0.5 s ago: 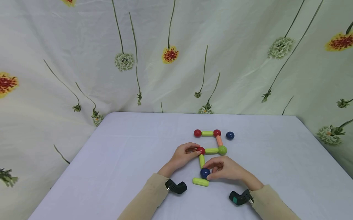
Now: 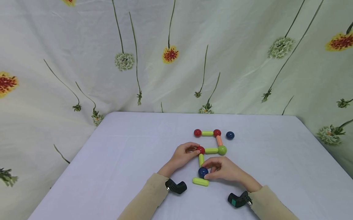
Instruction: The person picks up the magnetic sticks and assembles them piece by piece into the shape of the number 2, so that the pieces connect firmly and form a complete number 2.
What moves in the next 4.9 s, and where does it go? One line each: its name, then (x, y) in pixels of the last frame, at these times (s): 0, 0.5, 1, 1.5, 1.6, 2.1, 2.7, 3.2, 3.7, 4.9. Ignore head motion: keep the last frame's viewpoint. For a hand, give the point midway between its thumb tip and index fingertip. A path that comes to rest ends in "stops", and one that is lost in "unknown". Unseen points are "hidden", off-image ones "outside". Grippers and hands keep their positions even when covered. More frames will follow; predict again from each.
lime green magnetic stick: (201, 182) (201, 182) (201, 182) (201, 182) (201, 182) (201, 182) (201, 182) (201, 182) (202, 182) (215, 177)
left hand: (193, 148) (193, 148) (193, 148) (191, 146) (191, 146) (195, 159) (196, 169) stops
right hand: (196, 171) (194, 171) (195, 168) (199, 174) (200, 176) (200, 182) (200, 183) (199, 183) (199, 182) (213, 176)

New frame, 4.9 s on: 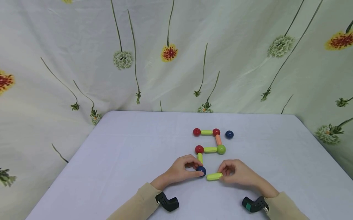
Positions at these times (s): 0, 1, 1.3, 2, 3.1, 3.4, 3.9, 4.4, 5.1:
dark blue magnetic ball: (201, 171) (202, 171) (201, 171) (200, 169) (199, 164) stops
lime green magnetic stick: (215, 177) (215, 172) (214, 172) (212, 169) (211, 165) stops
left hand: (196, 169) (196, 169) (195, 169) (194, 167) (193, 162) stops
right hand: (212, 176) (213, 171) (212, 171) (211, 168) (214, 157) (220, 150) (224, 139) (222, 134) (223, 135)

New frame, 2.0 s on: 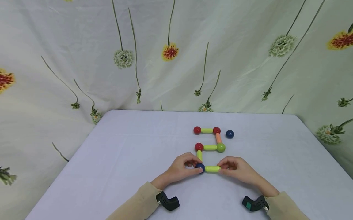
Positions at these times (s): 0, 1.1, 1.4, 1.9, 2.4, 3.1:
right hand: (211, 168) (215, 156) (221, 150) (224, 139) (222, 134) (224, 135)

